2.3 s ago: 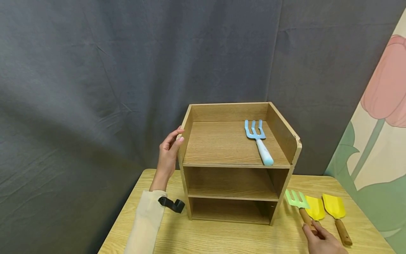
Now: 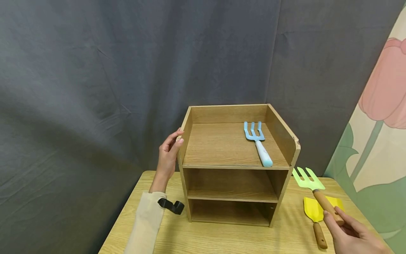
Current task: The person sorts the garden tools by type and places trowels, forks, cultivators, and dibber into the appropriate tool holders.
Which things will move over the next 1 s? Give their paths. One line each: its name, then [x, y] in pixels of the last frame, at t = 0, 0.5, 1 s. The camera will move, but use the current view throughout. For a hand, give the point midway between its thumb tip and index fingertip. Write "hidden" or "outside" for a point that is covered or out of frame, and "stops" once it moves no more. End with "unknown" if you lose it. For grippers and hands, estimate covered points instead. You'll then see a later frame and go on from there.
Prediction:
green garden fork with wooden handle: hidden [324, 187] [332, 183]

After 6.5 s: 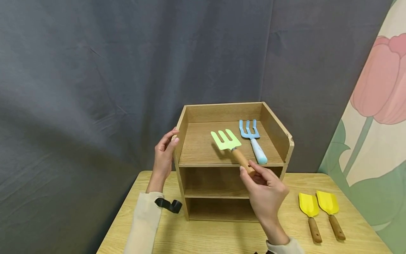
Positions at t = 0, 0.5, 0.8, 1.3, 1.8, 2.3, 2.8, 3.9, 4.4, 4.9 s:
green garden fork with wooden handle: [233, 150] [229, 149] [228, 148] [225, 148] [223, 147] [221, 147] [219, 146] stops
right hand: [251, 165] [245, 164] [243, 163] [240, 160] [237, 158] [234, 158] [227, 159] [223, 157] [226, 158] [237, 164]

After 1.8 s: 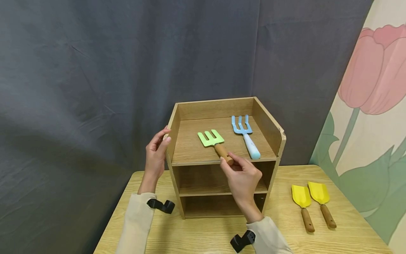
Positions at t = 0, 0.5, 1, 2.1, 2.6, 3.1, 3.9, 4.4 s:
right hand: [230, 155] [227, 155] [221, 156] [216, 155] [220, 155] [230, 162] [265, 174] [295, 179]

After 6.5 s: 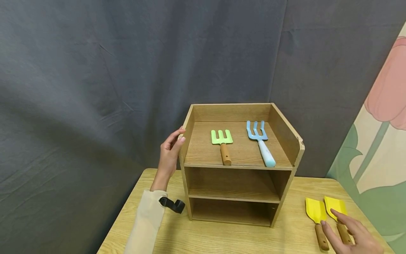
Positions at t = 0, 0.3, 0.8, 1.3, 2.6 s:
right hand: [333, 213] [333, 215] [334, 218] [333, 222] [329, 228]

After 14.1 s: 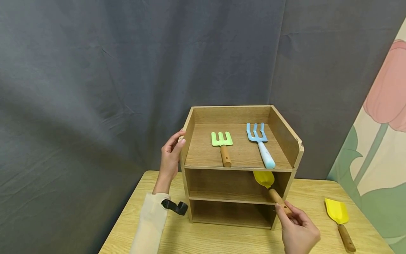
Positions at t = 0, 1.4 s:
yellow trowel with wooden handle: [270, 188] [261, 183]
right hand: [287, 203] [273, 195]

